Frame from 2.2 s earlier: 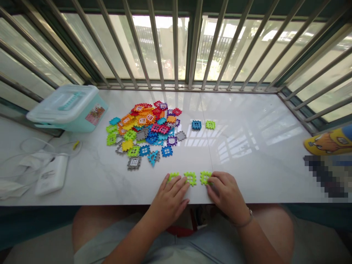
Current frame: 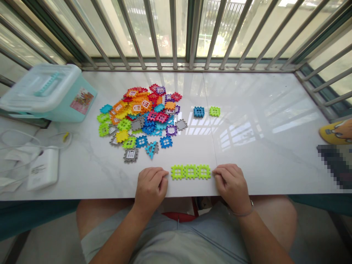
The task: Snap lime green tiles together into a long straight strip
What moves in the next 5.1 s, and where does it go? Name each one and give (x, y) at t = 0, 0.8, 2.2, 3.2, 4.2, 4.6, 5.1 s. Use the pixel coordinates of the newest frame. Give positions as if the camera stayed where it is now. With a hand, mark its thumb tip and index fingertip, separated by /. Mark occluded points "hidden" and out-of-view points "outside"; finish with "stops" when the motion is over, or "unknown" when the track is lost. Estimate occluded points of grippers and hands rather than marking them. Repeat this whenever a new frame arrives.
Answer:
lime green square tile: (178, 172) (178, 172) (175, 173) (176, 174) (164, 176) (162, 176) (161, 174)
lime green square tile: (191, 172) (191, 172) (191, 172) (189, 173) (172, 176) (173, 176) (174, 174)
lime green square tile: (204, 172) (204, 172) (201, 172) (202, 174) (185, 181) (175, 185) (181, 179)
left hand: (162, 176)/(168, 175) (163, 177)/(170, 175) (166, 179)/(171, 177) (177, 189)/(184, 178) (146, 178)/(149, 172) (154, 180)/(155, 172) (151, 180)/(158, 175)
right hand: (218, 172)/(214, 175) (216, 174)/(211, 175) (214, 175)/(209, 175) (205, 180)/(204, 168) (166, 183)/(164, 171) (178, 184)/(177, 170) (196, 179)/(194, 174)

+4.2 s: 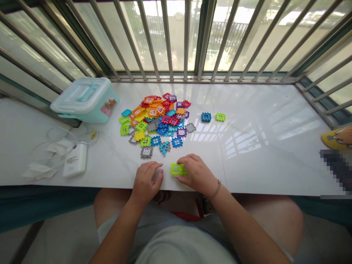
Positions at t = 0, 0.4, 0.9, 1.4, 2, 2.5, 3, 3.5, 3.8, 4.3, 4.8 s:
lime green square tile: (199, 170) (195, 170) (197, 169) (197, 169) (197, 166) (205, 162) (199, 162) stops
lime green square tile: (220, 117) (220, 117) (220, 117) (220, 117) (220, 117) (220, 117) (219, 116) (220, 125) (207, 159) (198, 174) (206, 175)
left hand: (161, 171)/(163, 166) (167, 174)/(167, 167) (164, 174)/(170, 170) (168, 177)/(170, 171) (168, 176)/(171, 171) (168, 176)/(171, 171) (167, 176)/(170, 172) (167, 176)/(170, 172) (166, 175)/(170, 172) (165, 177)/(169, 173) (185, 189)/(192, 183)
right hand: (177, 176)/(176, 165) (188, 178)/(188, 165) (203, 175)/(202, 170) (203, 175)/(202, 171) (193, 173)/(198, 166) (204, 164)/(207, 159) (216, 123)/(219, 114) (216, 129)/(219, 119) (206, 164)/(205, 149) (196, 181)/(193, 165) (210, 183)/(207, 169)

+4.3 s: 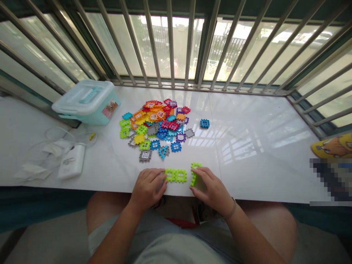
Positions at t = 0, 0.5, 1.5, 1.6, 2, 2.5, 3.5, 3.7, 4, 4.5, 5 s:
lime green square tile: (196, 180) (204, 181) stops
left hand: (164, 181)/(167, 177) (183, 194)/(190, 189) (188, 197)/(194, 192) (187, 197)/(193, 191) (168, 185)/(174, 179) (170, 187)/(176, 180) (169, 187)/(176, 181) (169, 187)/(176, 180) (168, 187)/(174, 181) (165, 181)/(166, 167) (165, 182)/(164, 169)
right hand: (194, 187)/(191, 170) (207, 188)/(205, 174) (208, 188)/(204, 179) (207, 188)/(204, 178) (201, 188)/(198, 183) (209, 189)/(208, 188) (205, 189)/(206, 192) stops

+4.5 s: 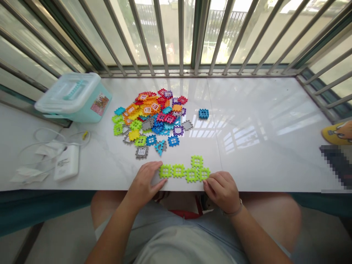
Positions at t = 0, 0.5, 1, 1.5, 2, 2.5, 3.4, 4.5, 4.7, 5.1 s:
lime green square tile: (166, 171) (165, 171) (166, 173) (164, 175) (189, 178) (193, 178) (199, 176) (203, 175) (201, 175) (199, 175)
lime green square tile: (204, 174) (204, 174) (204, 174) (204, 174) (204, 174) (204, 175) (211, 174) (215, 175) (214, 175) (211, 175)
left hand: (163, 178)/(163, 164) (163, 178)/(161, 165) (163, 179)/(161, 172) (163, 182)/(161, 171) (190, 185)/(188, 174) (196, 184)/(195, 174) (208, 185)/(206, 173) (173, 185)/(180, 180) (173, 184)/(178, 180) (170, 183)/(177, 180)
right hand: (206, 181)/(207, 186) (206, 181)/(207, 185) (206, 180)/(208, 185) (206, 181)/(207, 185) (206, 181)/(208, 185) (203, 185)/(203, 177) (216, 182)/(217, 175) (222, 183)/(221, 177) (219, 182)/(219, 177) (216, 182)/(217, 180)

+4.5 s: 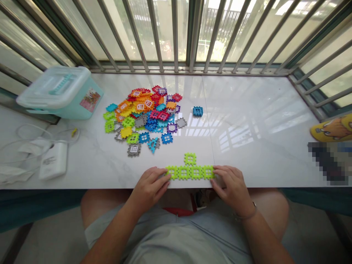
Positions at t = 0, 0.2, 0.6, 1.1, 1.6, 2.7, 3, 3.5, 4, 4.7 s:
lime green square tile: (196, 172) (194, 172) (191, 172) (191, 172) (191, 172) (179, 166) (179, 166) (179, 167) (183, 166) (183, 166)
lime green square tile: (172, 172) (171, 173) (168, 172) (167, 173) (167, 173) (154, 166) (155, 166) (156, 166) (159, 165) (159, 165)
lime green square tile: (190, 158) (190, 158) (190, 158) (190, 158) (190, 158) (205, 163) (202, 165) (202, 167) (205, 164) (205, 164)
lime green square tile: (208, 172) (207, 172) (204, 172) (202, 172) (202, 172) (190, 167) (190, 166) (191, 167) (195, 165) (195, 165)
lime green square tile: (184, 172) (182, 172) (180, 172) (179, 173) (179, 172) (167, 167) (167, 167) (167, 167) (171, 165) (171, 165)
left hand: (166, 183)/(172, 177) (165, 181)/(171, 177) (163, 180)/(169, 177) (163, 181)/(169, 178) (163, 181)/(167, 179) (163, 182)/(169, 173) (164, 182)/(170, 173) (165, 183)/(171, 173) (137, 172)/(139, 167) (151, 174)/(155, 168)
right hand: (214, 179)/(213, 173) (212, 179)/(212, 174) (208, 179)/(209, 176) (206, 179)/(208, 178) (206, 178)/(208, 176) (206, 169)/(204, 166) (203, 171)/(202, 169) (201, 173)/(199, 171) (218, 167)/(217, 165) (214, 173)/(212, 173)

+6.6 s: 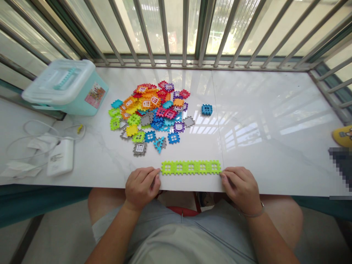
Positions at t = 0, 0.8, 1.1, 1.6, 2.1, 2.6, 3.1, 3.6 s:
lime green square tile: (191, 167) (191, 167) (191, 167) (191, 167) (191, 167) (190, 176) (207, 174) (212, 188)
lime green square tile: (167, 168) (167, 168) (167, 168) (167, 168) (167, 169) (164, 178) (196, 205) (195, 172)
lime green square tile: (215, 167) (215, 167) (215, 167) (215, 167) (215, 167) (216, 174) (217, 157) (237, 223)
lime green square tile: (202, 167) (202, 167) (202, 167) (202, 167) (203, 167) (203, 175) (212, 164) (223, 203)
lime green square tile: (179, 167) (179, 167) (179, 167) (179, 167) (179, 168) (177, 176) (202, 188) (203, 179)
left hand: (155, 176)/(160, 171) (155, 175)/(160, 171) (156, 175)/(160, 171) (156, 176)/(160, 171) (166, 174)/(161, 163) (160, 175)/(161, 178) (193, 207)/(197, 206) (192, 203)/(196, 190)
right hand: (223, 176)/(222, 176) (223, 176)/(222, 177) (223, 176)/(223, 177) (223, 176)/(222, 177) (217, 174)/(221, 160) (223, 174)/(224, 170) (216, 185)/(217, 176) (222, 202)/(221, 192)

